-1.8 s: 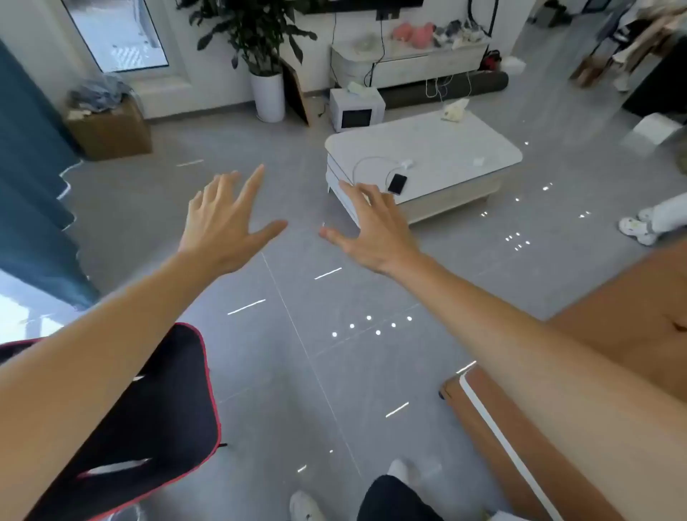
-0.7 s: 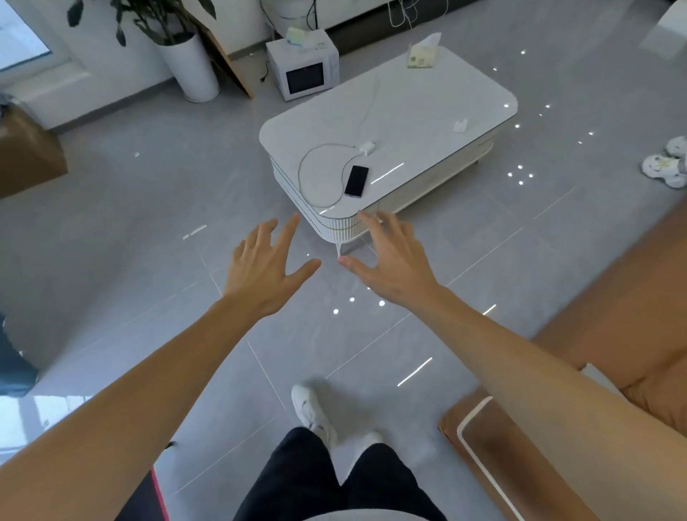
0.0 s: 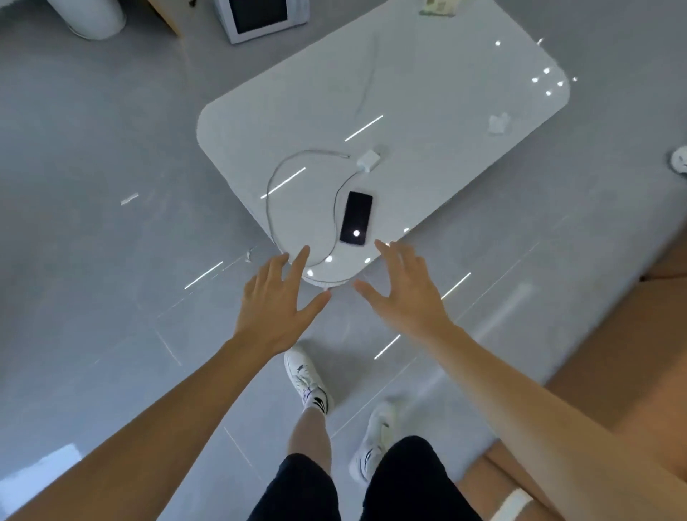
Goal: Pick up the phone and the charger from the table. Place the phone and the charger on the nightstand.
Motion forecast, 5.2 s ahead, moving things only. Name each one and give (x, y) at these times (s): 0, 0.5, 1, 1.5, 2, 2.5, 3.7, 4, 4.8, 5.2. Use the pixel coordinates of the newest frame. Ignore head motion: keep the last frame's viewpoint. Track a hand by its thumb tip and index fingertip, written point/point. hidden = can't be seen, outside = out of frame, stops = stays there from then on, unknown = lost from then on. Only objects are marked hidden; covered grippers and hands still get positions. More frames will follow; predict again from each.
black smartphone: (356, 218) (356, 218) (366, 213) (377, 211) (376, 223) (401, 233) outside outside outside outside
white charger plug: (368, 160) (368, 160) (368, 160) (372, 160) (353, 166) (373, 179) outside hidden outside outside
white charging cable: (279, 238) (279, 238) (279, 238) (285, 191) (283, 199) (292, 188) outside outside hidden hidden
left hand: (324, 290)/(301, 247) (313, 220)/(298, 196) (361, 176)/(351, 151) (372, 170)/(357, 160) (356, 174)/(342, 167) (377, 187)/(359, 179) outside unknown
right hand: (357, 280)/(379, 240) (344, 216)/(359, 193) (357, 211)/(364, 197) (367, 214)/(372, 194) (364, 218)/(369, 197) (387, 223)/(396, 199) outside unknown

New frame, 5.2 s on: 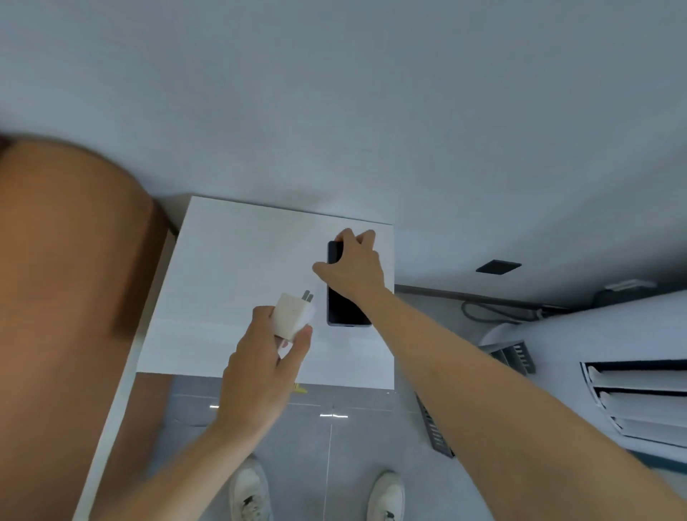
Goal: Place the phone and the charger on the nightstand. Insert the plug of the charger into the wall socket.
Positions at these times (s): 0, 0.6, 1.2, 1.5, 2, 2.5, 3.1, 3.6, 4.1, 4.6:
black smartphone: (348, 284) (332, 258) (333, 253) stops
white charger plug: (292, 316) (307, 319) (321, 305) (353, 299) (466, 308) (542, 308) (504, 285) (502, 281) (501, 277) (501, 275)
white charging cable: hidden (209, 394) (204, 400) (219, 409) (342, 383) (461, 323) (477, 288) (465, 288) stops
left hand: (307, 328)/(287, 328) (318, 333)/(304, 331) (333, 316)/(315, 315) (364, 308)/(343, 299) (441, 335)/(419, 339) (445, 317)/(432, 330) (478, 281)/(464, 283) (469, 280)/(457, 279) stops
right hand: (320, 267)/(339, 248) (314, 249)/(326, 228) (333, 236)/(340, 226) (373, 276)/(366, 291) (453, 300)/(452, 300) (524, 306)/(538, 304) (495, 284)/(504, 284) (494, 278)/(503, 280) (494, 274)/(502, 277) (493, 272)/(502, 276)

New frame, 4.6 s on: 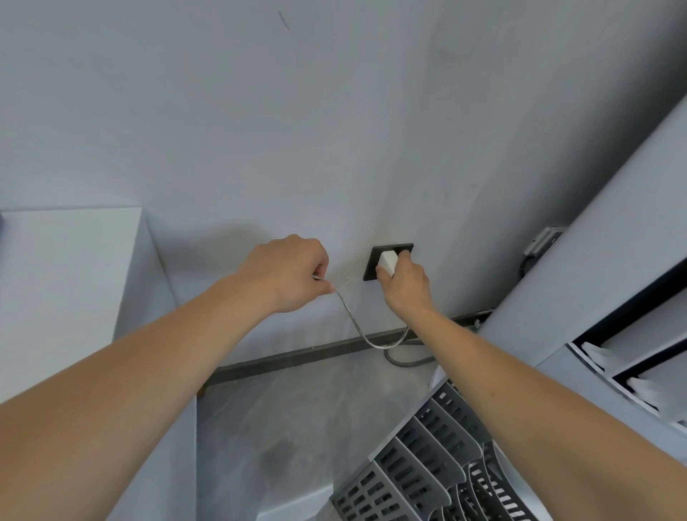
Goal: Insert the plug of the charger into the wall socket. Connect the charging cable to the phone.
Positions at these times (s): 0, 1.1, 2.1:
white charger plug: (389, 262) (381, 280) (381, 280)
white charging cable: (346, 304) (249, 260) (36, 271)
left hand: (332, 281)/(312, 282) (210, 285)/(191, 298) outside/(6, 311)
right hand: (380, 266)/(396, 269) (324, 276)/(317, 282) (53, 254)/(27, 241)

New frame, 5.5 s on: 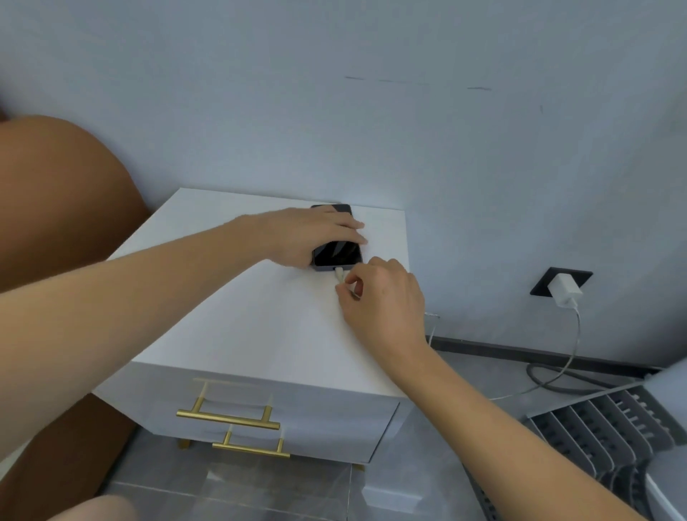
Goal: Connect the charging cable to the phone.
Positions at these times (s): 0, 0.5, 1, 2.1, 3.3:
white charging cable: (505, 396) (519, 385) stops
left hand: (314, 252)/(362, 237) (309, 285)/(303, 255) (323, 296)/(307, 267) (330, 297)/(312, 270) (330, 297)/(311, 268)
right hand: (348, 283)/(356, 295) (344, 298)/(361, 286) stops

